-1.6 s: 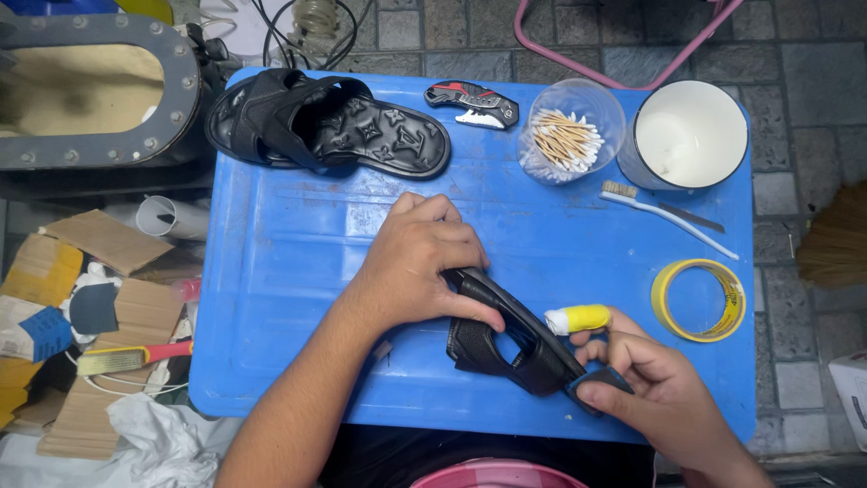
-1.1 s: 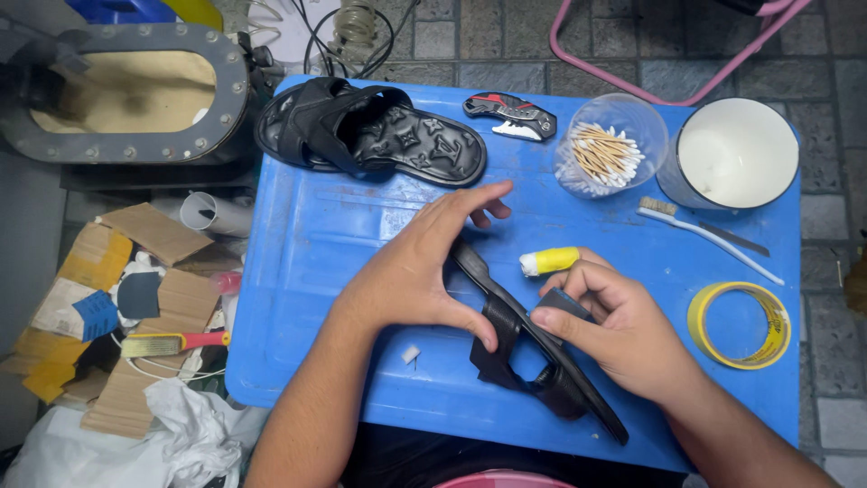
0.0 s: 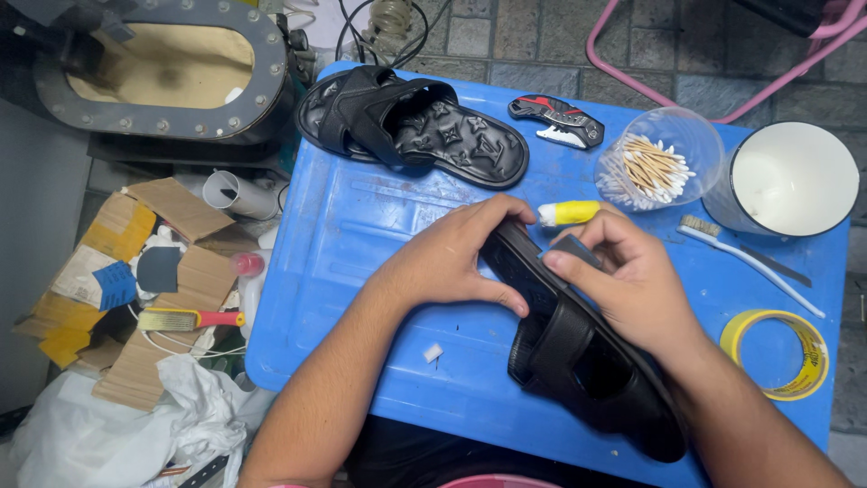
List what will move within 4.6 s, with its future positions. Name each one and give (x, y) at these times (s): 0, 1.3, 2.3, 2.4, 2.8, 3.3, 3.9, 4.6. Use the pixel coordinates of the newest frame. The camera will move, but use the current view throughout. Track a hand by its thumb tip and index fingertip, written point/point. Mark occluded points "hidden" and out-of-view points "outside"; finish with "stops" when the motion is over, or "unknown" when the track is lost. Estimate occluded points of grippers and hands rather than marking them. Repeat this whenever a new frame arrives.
black cross-strap sandal: (576, 346) (575, 343) (590, 352) (590, 352) (577, 346) (562, 309) (582, 295) (573, 296)
small dark sandpaper piece: (573, 253) (639, 266) (647, 274) (644, 266) (708, 259) (728, 251) (681, 248) (663, 231)
left hand: (521, 314)/(526, 221) (542, 399)/(558, 315) (615, 297)/(619, 289) (598, 324)/(570, 281) (573, 410)/(551, 385) (559, 273)/(534, 293) (547, 272)/(623, 200) (599, 253)/(618, 210)
right hand: (562, 260)/(579, 262) (664, 263)/(650, 252) (639, 292)/(652, 285) (650, 283)/(669, 281) (714, 261)/(737, 256) (734, 249)/(751, 243) (668, 249)/(687, 233) (643, 251)/(662, 220)

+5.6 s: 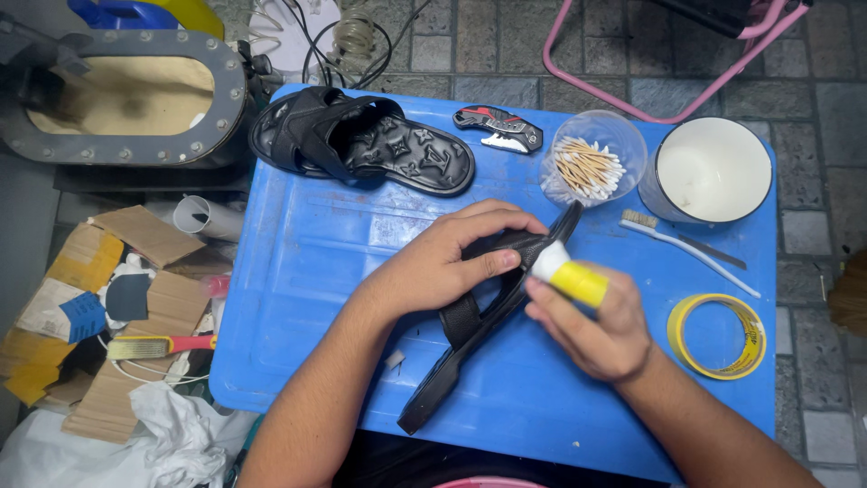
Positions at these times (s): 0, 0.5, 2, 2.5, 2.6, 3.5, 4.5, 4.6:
black cross-strap sandal: (490, 309) (491, 302) (509, 293) (511, 292) (512, 293) (508, 295) stops
small dark sandpaper piece: (586, 232) (581, 235) hidden (588, 234) (587, 236) (583, 255) (578, 256) (591, 247)
left hand: (517, 264)/(538, 233) (515, 261)/(534, 221) (518, 315)/(538, 212) stops
right hand: (539, 292)/(542, 275) (571, 262)/(568, 239) (577, 265)/(562, 244) (583, 271)/(567, 242) (569, 277)/(555, 255) (580, 274)/(560, 250) stops

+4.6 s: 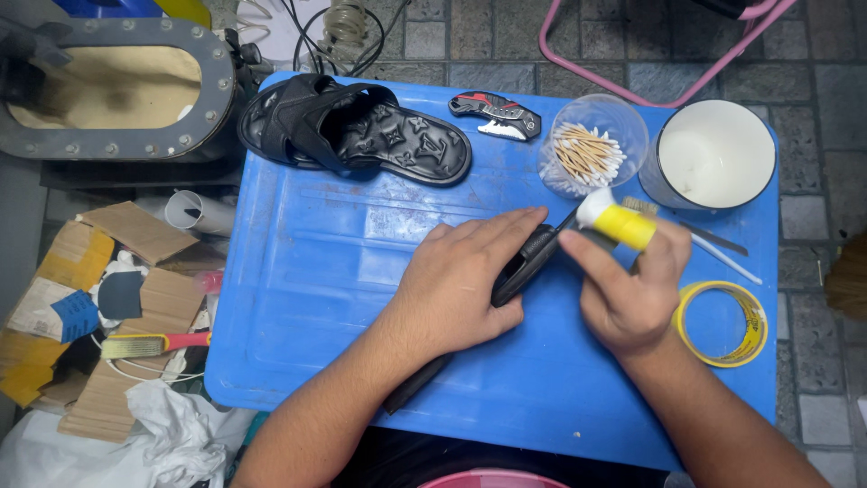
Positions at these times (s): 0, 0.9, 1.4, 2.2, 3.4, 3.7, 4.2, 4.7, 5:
small dark sandpaper piece: (591, 239) (582, 237) (617, 232) (605, 211) (598, 279) (597, 277) (589, 279) (557, 283) (574, 279)
left hand: (511, 306)/(539, 208) (509, 302)/(535, 206) (514, 307)/(538, 204) (513, 307)/(541, 206) (511, 327)/(563, 250) (510, 330)/(558, 254) (515, 332)/(558, 259) (518, 326)/(544, 256) (517, 326)/(549, 251)
right hand: (580, 272)/(560, 244) (577, 273)/(554, 246) (601, 247)/(598, 233) (579, 233)/(584, 209) (610, 304)/(611, 278) (611, 292)/(607, 268) (596, 295)/(589, 271) (582, 297)/(572, 273) (590, 296)/(578, 272)

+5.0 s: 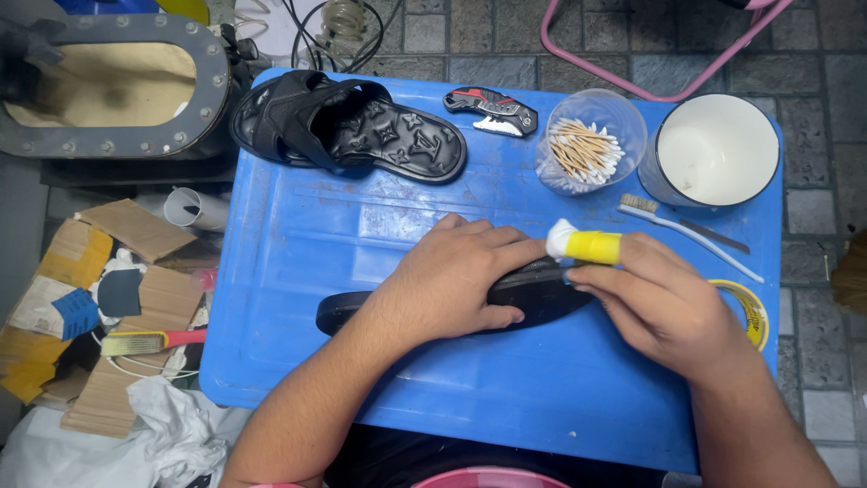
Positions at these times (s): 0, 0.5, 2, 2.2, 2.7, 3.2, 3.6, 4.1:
black cross-strap sandal: (497, 296) (506, 294) (491, 316) (477, 327) (468, 322) (457, 318) (454, 310) (439, 302)
small dark sandpaper piece: (569, 277) (558, 273) (571, 225) (568, 224) (560, 230) (556, 252) (546, 295) (552, 271)
left hand: (513, 325)/(545, 248) (525, 320)/(546, 236) (544, 333)/(527, 241) (535, 281)/(527, 254) (525, 280)/(516, 260) (518, 266)/(506, 253) (504, 249)/(497, 244) (454, 238)/(464, 212)
right hand: (587, 293)/(573, 269) (579, 287)/(565, 264) (576, 247)/(577, 219) (576, 242)/(577, 217) (567, 250)/(564, 225) (540, 273)/(535, 256) (521, 301)/(510, 285) (543, 285)/(540, 274)

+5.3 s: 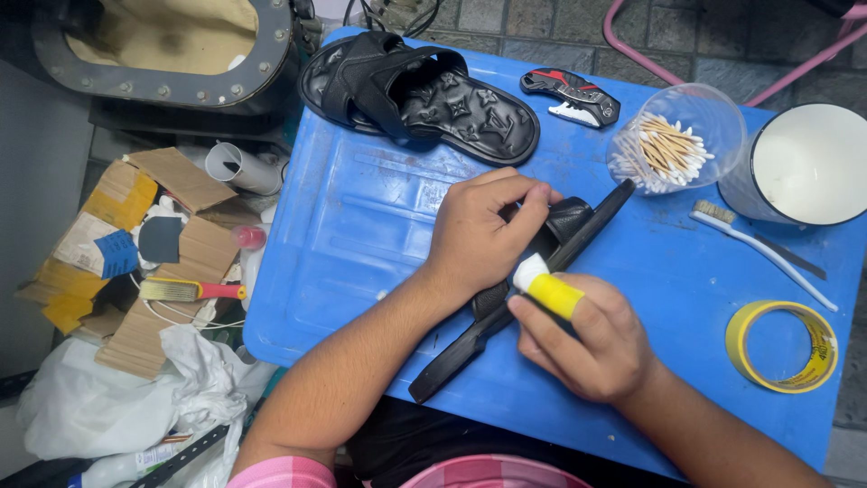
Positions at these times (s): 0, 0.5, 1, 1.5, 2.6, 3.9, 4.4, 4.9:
black cross-strap sandal: (512, 282) (518, 285) (527, 280) (546, 242) (560, 239) (579, 243) (583, 243) (569, 239)
small dark sandpaper piece: (531, 304) (570, 308) (639, 255) (580, 315) (565, 320) (611, 266) (616, 259) (593, 272)
left hand: (546, 193)/(555, 192) (523, 281)/(498, 209) (486, 363)/(472, 325) (526, 350)/(507, 294) (561, 356)/(525, 255) (556, 367)/(551, 261) (557, 367)/(556, 260) (543, 362)/(534, 251)
right hand: (526, 312)/(518, 295) (552, 311)/(547, 292) (654, 267)/(661, 253) (585, 313)/(576, 303) (562, 320)/(562, 317) (601, 265)/(633, 290) (602, 258)/(643, 286) (582, 275)/(620, 287)

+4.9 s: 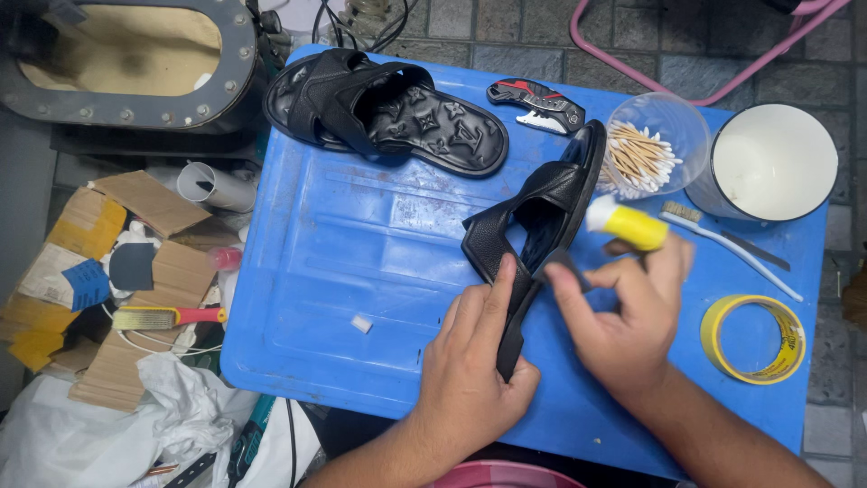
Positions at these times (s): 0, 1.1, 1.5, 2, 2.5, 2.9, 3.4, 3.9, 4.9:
small dark sandpaper piece: (561, 268) (571, 254) (541, 276) (553, 254) (523, 288) (530, 283) (568, 242) (522, 280) (537, 273)
left hand: (517, 361)/(501, 251) (496, 340)/(500, 264) stops
right hand: (550, 272)/(587, 283) (555, 253)/(588, 262) (536, 266)/(563, 276) (534, 262)/(566, 280) (527, 271)/(558, 290) (535, 277)/(564, 296) (549, 254)/(582, 275) (521, 275)/(550, 294) (533, 263)/(564, 282)

